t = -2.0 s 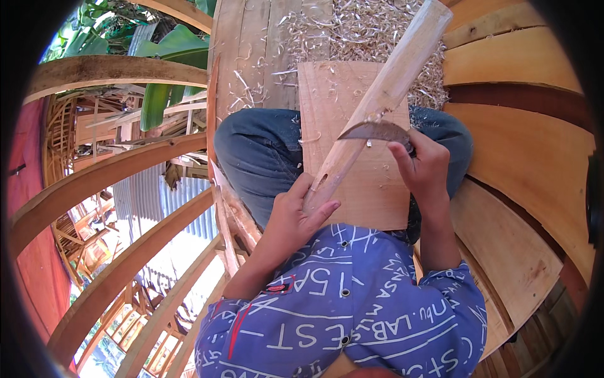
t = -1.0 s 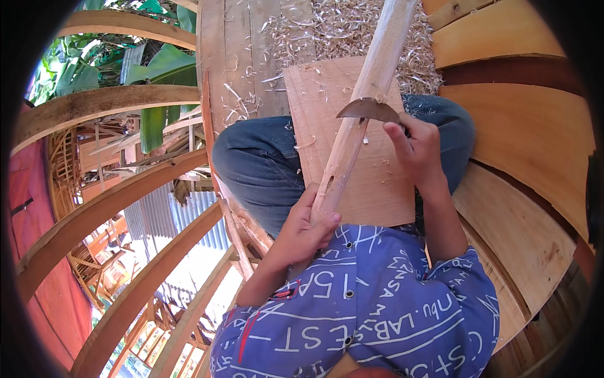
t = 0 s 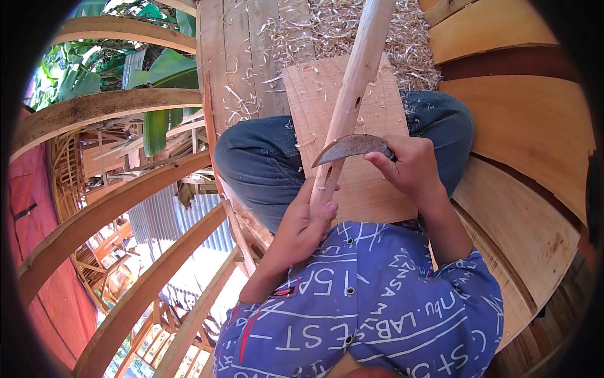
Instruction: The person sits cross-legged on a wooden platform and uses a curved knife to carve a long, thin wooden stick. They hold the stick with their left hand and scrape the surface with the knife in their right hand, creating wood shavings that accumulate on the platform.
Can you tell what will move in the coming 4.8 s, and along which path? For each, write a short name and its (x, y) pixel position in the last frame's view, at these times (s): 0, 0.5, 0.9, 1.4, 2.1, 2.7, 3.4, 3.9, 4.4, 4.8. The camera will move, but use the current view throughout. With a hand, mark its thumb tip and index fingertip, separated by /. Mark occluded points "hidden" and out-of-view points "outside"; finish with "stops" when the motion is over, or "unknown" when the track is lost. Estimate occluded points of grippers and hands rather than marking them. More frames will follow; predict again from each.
long wooden stick: (347, 112) (348, 110) (378, 130) (337, 106) (372, 124) (333, 110) (309, 98) (363, 116) (346, 103) (364, 121)
curved knife: (359, 145) (355, 155) (427, 71) (350, 163) (411, 74) (349, 160) (370, 132) (395, 89) (363, 126) (402, 93)
left hand: (335, 203)/(337, 185) (337, 206)/(335, 177) (349, 220)/(352, 204) (335, 199)/(335, 180) (354, 213)/(354, 192) (339, 200)/(333, 178) (325, 190)/(325, 169) (354, 215)/(356, 190) (328, 198)/(331, 176) (341, 213)/(344, 190)
right hand: (363, 157)/(389, 156) (355, 167)/(389, 153) (422, 91)/(431, 105) (349, 177)/(384, 165) (402, 91)/(420, 104) (346, 175)/(379, 157) (369, 146)/(393, 151) (381, 108)/(411, 114) (364, 141)/(391, 141) (397, 111)/(419, 118)

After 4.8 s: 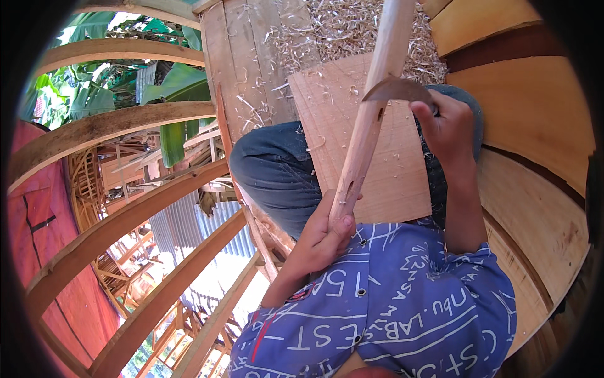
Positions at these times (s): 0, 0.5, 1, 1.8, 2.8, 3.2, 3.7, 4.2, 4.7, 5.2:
long wooden stick: (369, 121) (389, 133) (331, 112) (329, 144) (332, 133) (328, 126) (327, 130) (320, 132) stops
curved knife: (404, 90) (433, 45) (380, 112) (341, 122) (398, 28) (344, 74) outside (334, 92) (337, 42) (336, 101)
left hand: (352, 213)/(355, 191) (361, 227)/(366, 206) (318, 190)/(320, 180) (316, 205)/(312, 205) (317, 206)/(312, 206) (316, 204)/(312, 205) (313, 203)/(311, 203) (303, 197)/(310, 205) (303, 195)/(311, 201) (298, 197)/(309, 207)
right hand: (400, 108)/(424, 113) (429, 64)/(443, 83) (388, 128)/(402, 129) (344, 137)/(377, 133) (400, 40)/(428, 62) (347, 84)/(382, 87) (416, 7)/(439, 33) (337, 99)/(371, 100) (340, 49)/(377, 54) (341, 106)/(377, 109)

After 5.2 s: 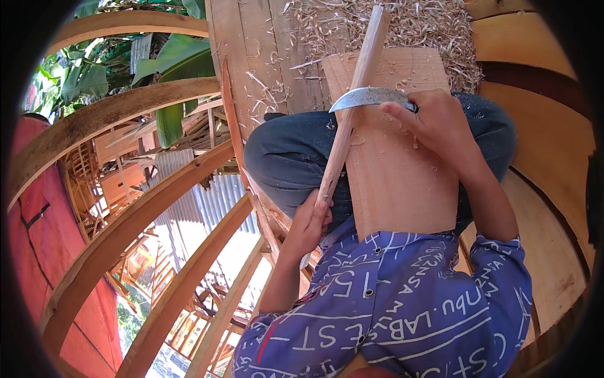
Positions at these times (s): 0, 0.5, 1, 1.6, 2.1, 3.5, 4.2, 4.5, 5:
long wooden stick: (346, 125) (348, 126) (360, 129) (344, 126) (343, 126) (380, 68) (414, 89) (415, 108) (405, 146)
curved knife: (376, 96) (385, 52) outside (367, 99) (369, 71) (437, 46) (437, 45) (445, 37) (475, 12)
left hand: (322, 198)/(330, 207) (326, 199)/(332, 202) (330, 198)/(334, 200) (329, 197)/(333, 201) (329, 196)/(334, 200) (364, 144)/(362, 155) (389, 188)/(380, 183) (388, 209)/(381, 203) (369, 239)/(366, 237)
right hand: (385, 106)/(417, 112) (391, 64)/(420, 68) (439, 10)/(460, 33) (374, 109)/(408, 105) (374, 82)/(411, 80) (445, 61)/(452, 74) (442, 60)/(459, 76) (450, 52)/(458, 65) (474, 31)/(474, 59)

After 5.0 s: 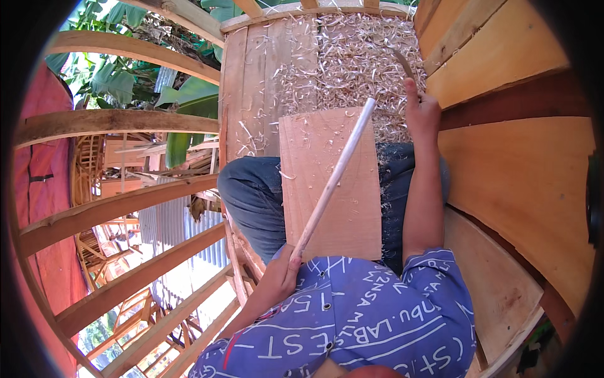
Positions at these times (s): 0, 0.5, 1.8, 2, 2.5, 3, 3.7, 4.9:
long wooden stick: (332, 184) (300, 150) (294, 125) (313, 125) (311, 127) (302, 108) (321, 142) (311, 157)
curved knife: (405, 66) (325, 131) (378, 88) (374, 87) (368, 83) (356, 85) (346, 120) (371, 89)
left hand: (294, 253)/(295, 255) (279, 216)/(289, 226) (280, 196)/(291, 205) (293, 193)/(302, 204) (286, 178)/(297, 192) (269, 168)/(284, 183) (299, 190)/(309, 201) (287, 226)/(299, 236)
right hand: (399, 84)/(408, 110) (326, 141)/(352, 145) (380, 101)/(390, 119) (374, 101)/(382, 118) (367, 95)/(372, 116) (357, 105)/(363, 118) (344, 126)/(370, 136) (369, 101)/(385, 123)

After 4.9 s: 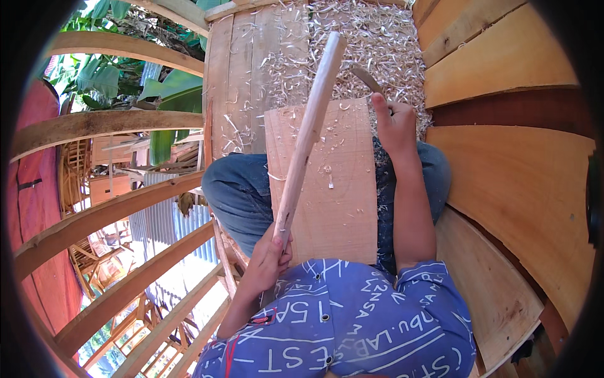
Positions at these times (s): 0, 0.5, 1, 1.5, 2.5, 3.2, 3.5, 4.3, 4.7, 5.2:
long wooden stick: (302, 156) (311, 147) (312, 150) (317, 148) (353, 190) (289, 166) (294, 179) (303, 173) (307, 174) (301, 172)
curved knife: (369, 80) (342, 118) (336, 121) (339, 122) (418, 65) (322, 135) (314, 158) (330, 138) (395, 71) (324, 140)
left hand: (278, 233)/(292, 241) (292, 225)/(297, 233) (294, 225)/(302, 234) (301, 230)/(303, 233) (308, 257)/(309, 258) (280, 233)/(268, 227) (280, 238)/(271, 232) (284, 236)/(276, 231) (285, 239)/(275, 232) (281, 234)/(272, 231)
right hand: (367, 94)/(382, 117) (343, 122)/(366, 130) (339, 127)/(361, 137) (334, 133)/(363, 135) (408, 76)/(404, 107) (324, 144)/(354, 146) (319, 166)/(352, 163) (327, 147)/(366, 145) (389, 86)/(421, 110) (322, 149)/(361, 148)

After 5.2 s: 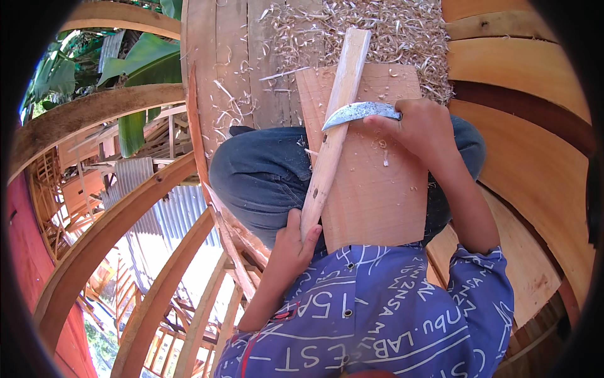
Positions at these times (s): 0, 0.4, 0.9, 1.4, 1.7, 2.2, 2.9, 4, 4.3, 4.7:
curved knife: (365, 111) (368, 82) (364, 125) (369, 81) (427, 30) (356, 113) (361, 59) (365, 77) (366, 59) hidden
right hand: (369, 122)/(404, 121) (369, 92)/(407, 94) (372, 126)/(407, 131) (370, 89)/(409, 90) (422, 47)/(442, 64) (357, 125)/(398, 121) (366, 65)/(403, 71) (364, 89)/(404, 90) (366, 70)/(408, 73) (420, 19)/(440, 40)

